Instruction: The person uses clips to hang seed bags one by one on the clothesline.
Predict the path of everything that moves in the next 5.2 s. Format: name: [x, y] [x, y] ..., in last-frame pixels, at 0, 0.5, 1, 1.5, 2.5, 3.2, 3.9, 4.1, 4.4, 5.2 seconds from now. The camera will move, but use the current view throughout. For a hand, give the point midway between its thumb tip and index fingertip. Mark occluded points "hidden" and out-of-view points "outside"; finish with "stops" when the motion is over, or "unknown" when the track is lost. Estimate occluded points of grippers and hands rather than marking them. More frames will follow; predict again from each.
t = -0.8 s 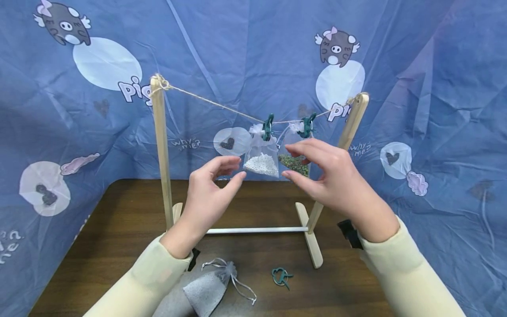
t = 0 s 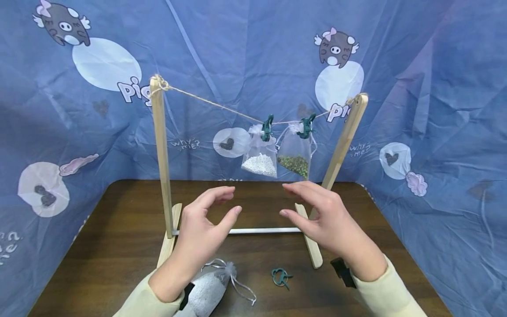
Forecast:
green plastic spring clip: [280, 277] [280, 277] [280, 277] [280, 277] [280, 277] [280, 277] [280, 277] [279, 277] [272, 277] [255, 289]
left hand: [236, 197] [225, 212] [223, 224] [224, 235] [237, 258] [242, 269] [243, 271] [243, 272] [246, 274] [256, 283]
right hand: [279, 199] [282, 216] [283, 230] [286, 240] [280, 276] [279, 276] [282, 276] [282, 274] [274, 275] [260, 286]

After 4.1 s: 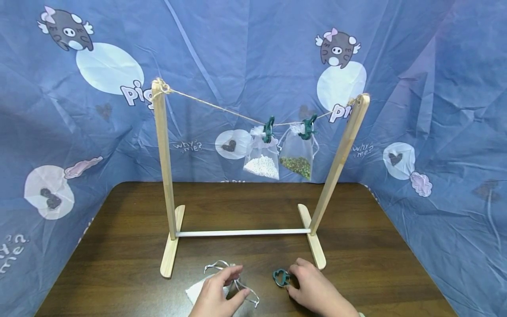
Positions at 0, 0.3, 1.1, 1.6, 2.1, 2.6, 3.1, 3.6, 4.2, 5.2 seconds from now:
mesh bag of white seeds: [197, 291] [197, 291] [197, 291] [197, 291] [197, 291] [197, 291] [197, 291] [197, 291] [197, 291] [212, 295]
green plastic spring clip: [281, 278] [274, 278] [257, 290] [255, 292] [254, 286] [254, 283] [256, 281] [256, 283] [257, 287] [260, 288]
left hand: [246, 273] [249, 275] [259, 285] [259, 286] [255, 279] [253, 277] [248, 275] [246, 277] [249, 280] [220, 269]
right hand: [285, 276] [277, 276] [263, 287] [260, 288] [257, 281] [260, 279] [262, 277] [262, 278] [264, 283] [266, 285]

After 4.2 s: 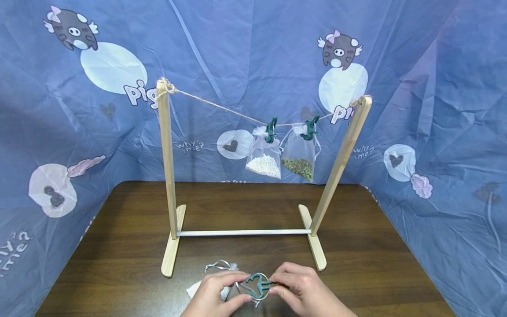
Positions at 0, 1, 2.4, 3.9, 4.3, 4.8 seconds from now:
mesh bag of white seeds: [197, 289] [214, 293] [221, 278] [221, 200] [224, 191] [225, 180]
green plastic spring clip: [258, 286] [261, 287] [262, 270] [263, 169] [261, 147] [259, 122]
left hand: [250, 280] [221, 268] [221, 262] [217, 189] [220, 178] [220, 167]
right hand: [265, 283] [267, 284] [268, 268] [273, 172] [270, 151] [270, 124]

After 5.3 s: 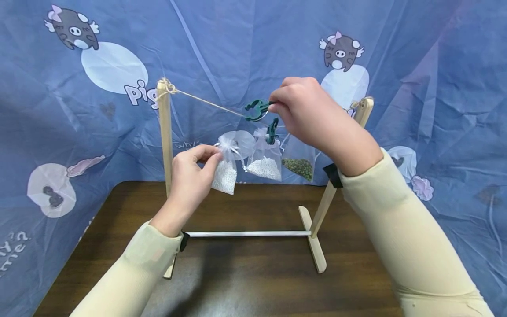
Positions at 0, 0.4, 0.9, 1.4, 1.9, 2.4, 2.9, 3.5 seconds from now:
mesh bag of white seeds: [225, 170] [227, 161] [229, 155] [233, 154] [234, 156] [239, 158] stops
green plastic spring clip: [257, 110] [253, 114] [248, 120] [246, 123] stops
left hand: [220, 155] [221, 145] [223, 137] [228, 134] [228, 139] [230, 144] [227, 147] [216, 162]
right hand: [266, 109] [265, 114] [255, 116] [254, 120] [246, 125] [245, 122] [258, 114] [298, 142]

